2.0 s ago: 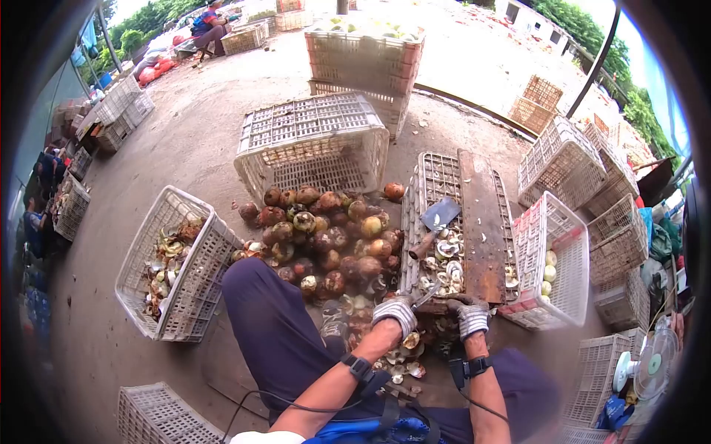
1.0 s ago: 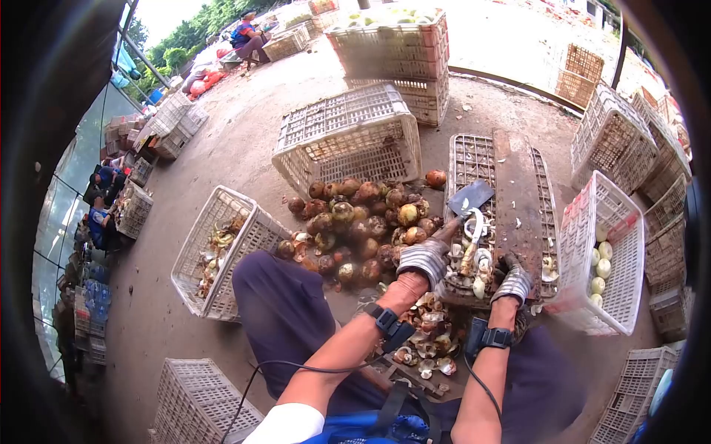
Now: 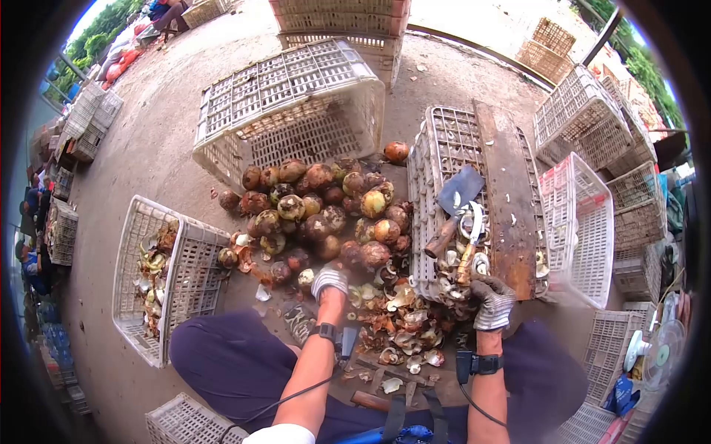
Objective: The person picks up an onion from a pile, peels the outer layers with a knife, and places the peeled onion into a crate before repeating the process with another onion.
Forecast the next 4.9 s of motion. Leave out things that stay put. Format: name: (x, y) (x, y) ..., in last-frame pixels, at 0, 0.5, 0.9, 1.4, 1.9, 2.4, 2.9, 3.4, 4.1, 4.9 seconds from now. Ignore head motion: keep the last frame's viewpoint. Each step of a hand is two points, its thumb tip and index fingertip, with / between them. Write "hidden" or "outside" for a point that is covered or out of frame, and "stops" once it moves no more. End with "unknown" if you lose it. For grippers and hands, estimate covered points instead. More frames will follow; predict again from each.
onion: (396, 152) (396, 152) (396, 152) (396, 152) (396, 152) (396, 143) (411, 145) (485, 281) (503, 324) (503, 304)
dirty white plastic crate: (472, 205) (477, 208) (475, 213) (478, 229) (482, 227) stops
wooden cutting plank: (508, 200) (508, 203) (506, 215) (513, 235) stops
left hand: (339, 275)/(338, 278) (429, 278)/(426, 273) (414, 272)/(414, 270) (402, 268)/(395, 265) (404, 174)/(396, 160) (405, 149)/(401, 145) (412, 130)/(419, 133) (504, 290)/(503, 276) (513, 335)/(510, 306) (458, 241)/(451, 229)
right hand: (475, 284)/(477, 276) (554, 270)/(544, 266) (528, 300)/(527, 296) (546, 308)/(543, 307) (518, 285)/(525, 285) (515, 291)/(524, 285) (513, 290)/(523, 286) (500, 320)/(504, 279) (511, 357)/(504, 325) (491, 317)/(520, 293)

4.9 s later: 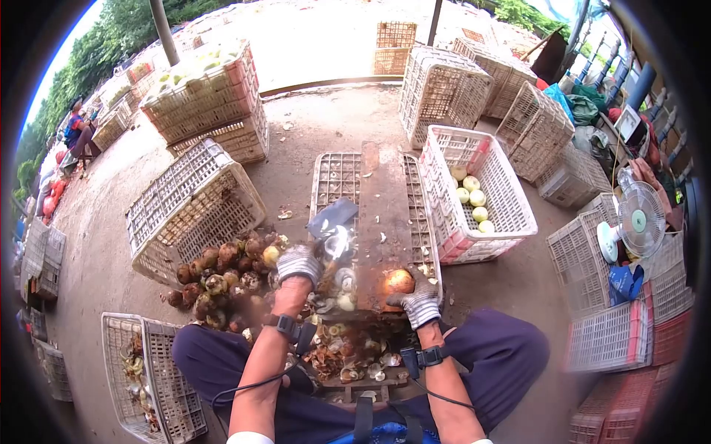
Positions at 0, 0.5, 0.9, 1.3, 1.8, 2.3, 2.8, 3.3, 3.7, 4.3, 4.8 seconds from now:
onion: (398, 283) (407, 279) (414, 277) (409, 274) (405, 277) (398, 279) (400, 277) (402, 279) (398, 279) (408, 284) (402, 282)
cleaver with wooden handle: (329, 223) (329, 223) (329, 223) (329, 223) (329, 223) (328, 227) (359, 293) (400, 290) (396, 283) (373, 280) (375, 276)
curved peeling knife: (339, 246) (339, 246) (339, 246) (359, 262) (357, 264) stops
left hand: (318, 253)/(313, 247) (323, 258)/(316, 247) (337, 268)/(329, 261) (355, 286)/(355, 268) (352, 280)/(346, 275) (319, 248)/(311, 248) (369, 333)/(357, 319) (383, 356)/(376, 343) (385, 339)/(383, 330) (385, 327)/(379, 329) (384, 319)/(381, 320)
right hand: (388, 298)/(407, 267) (405, 287)/(416, 268) (417, 281)/(425, 260) (407, 281)/(414, 255) (406, 277)/(412, 258) (402, 276)/(406, 261) (403, 273)/(409, 263) (405, 278)/(412, 266) (401, 276)/(410, 267) (420, 282)/(425, 267) (399, 296)/(408, 260)

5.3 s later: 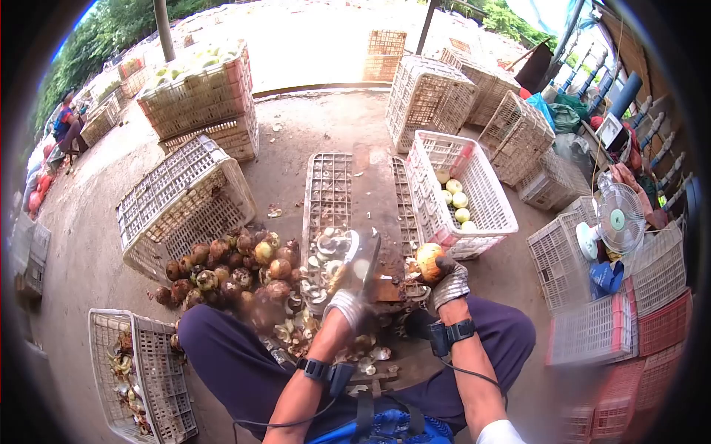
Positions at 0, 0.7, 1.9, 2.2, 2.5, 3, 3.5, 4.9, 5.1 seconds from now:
onion: (431, 262) (409, 282) (410, 284) (410, 282) (412, 279) (413, 279) (414, 277) (412, 300) (406, 310)
cleaver with wooden handle: (362, 264) (327, 229) stops
curved peeling knife: (349, 254) (349, 254) (351, 253) (349, 251) (336, 253) (394, 309) (393, 303) (381, 305) (378, 316)
left hand: (373, 307)/(370, 307) (335, 259)/(328, 245) (350, 265)/(338, 267) (351, 263)/(335, 262) (335, 264)/(330, 259) (393, 330)/(379, 315) (397, 333)/(383, 322) (365, 304)/(359, 296) (356, 310)/(367, 298)
right hand: (440, 261)/(429, 251) (410, 297)/(408, 280) (422, 281)/(414, 269) (422, 293)/(408, 268) (424, 286)/(411, 266) (418, 293)/(411, 264) (414, 292)/(414, 262) (403, 311)/(405, 288) (414, 313)/(397, 299)

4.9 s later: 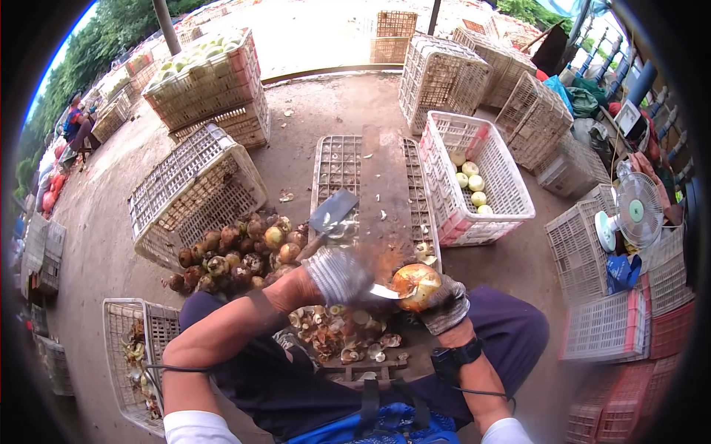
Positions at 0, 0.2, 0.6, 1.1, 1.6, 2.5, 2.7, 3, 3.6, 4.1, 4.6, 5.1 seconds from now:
onion: (417, 287) (411, 298) (412, 296) (401, 298) (391, 313) (408, 291) (409, 294) (406, 302) (404, 297) (391, 301) (384, 307) (394, 304)
curved peeling knife: (383, 292) (380, 303) (385, 295) (375, 269) (365, 242) (374, 302) (390, 313) (386, 294) hidden hidden (368, 288) (356, 257)
left hand: (365, 291)/(360, 282) (357, 297)/(369, 285) (368, 329)/(372, 321) (383, 297)/(378, 283) (361, 286)/(359, 278) (366, 324)/(362, 311) (366, 323)/(370, 312) (367, 308)/(374, 290) (363, 306)/(365, 292) (384, 303)/(387, 287) (358, 288)/(358, 278) (368, 291)/(364, 278)
right hand: (406, 299)/(411, 275) (417, 302)/(402, 286) (411, 294)/(398, 279) (415, 293)/(392, 285) (406, 309)/(378, 294) (396, 314)/(406, 268) (411, 310)/(404, 276) (411, 317)/(396, 280) (393, 322)/(400, 273) (389, 302)/(389, 292) (378, 316)/(379, 300) (384, 327)/(384, 282)

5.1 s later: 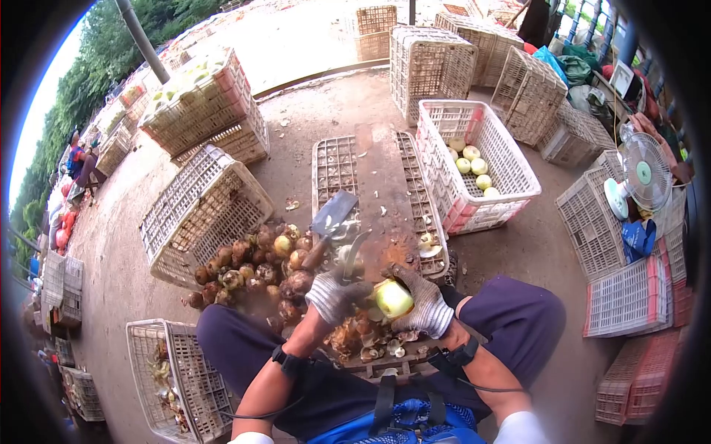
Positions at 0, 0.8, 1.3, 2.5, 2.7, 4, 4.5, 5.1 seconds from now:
onion: (392, 299) (400, 297) (402, 289) (404, 296) (408, 287) (385, 309) (388, 288) (401, 283)
curved peeling knife: (352, 255) (379, 286) (394, 303) (382, 271) (379, 269) (357, 261) (335, 257) (338, 250)
left hand: (367, 287)/(364, 275) (360, 294)/(350, 286) (374, 312)/(372, 305) (368, 294)/(361, 285) (362, 288)/(359, 285) (376, 300)/(378, 287) (362, 284)/(358, 282) (373, 289)/(371, 278)
right hand: (384, 322)/(381, 277) (411, 321)/(393, 277) (406, 309)/(397, 276) (398, 310)/(397, 282) (396, 308)/(402, 269) (384, 333)/(376, 283) (378, 316)/(393, 274) (384, 307)/(395, 275)

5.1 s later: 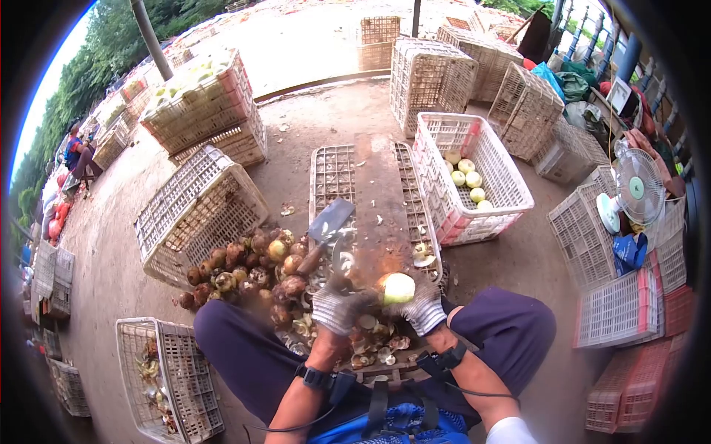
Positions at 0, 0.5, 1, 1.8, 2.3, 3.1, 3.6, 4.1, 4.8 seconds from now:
onion: (397, 290) (392, 295) (396, 301) (407, 279) (390, 292) (404, 277) stops
curved peeling knife: (337, 255) (347, 257) (338, 254) (344, 266) (338, 264) (400, 301) (397, 298) (385, 284) (395, 290)
left hand: (370, 294)/(368, 284) (370, 291)/(363, 274) (349, 289)/(344, 279) (366, 299)/(359, 296) (367, 311)/(369, 301) (383, 314)/(384, 301) (383, 313)/(383, 302) (374, 305)/(372, 296) (384, 312)/(374, 293)
right hand: (379, 313)/(390, 282) (379, 317)/(391, 284) (406, 327)/(391, 283) (415, 291)/(406, 272) (399, 300)/(389, 279) (408, 286)/(402, 276) (396, 291)/(408, 267) (407, 285)/(406, 270) (412, 282)/(412, 270)

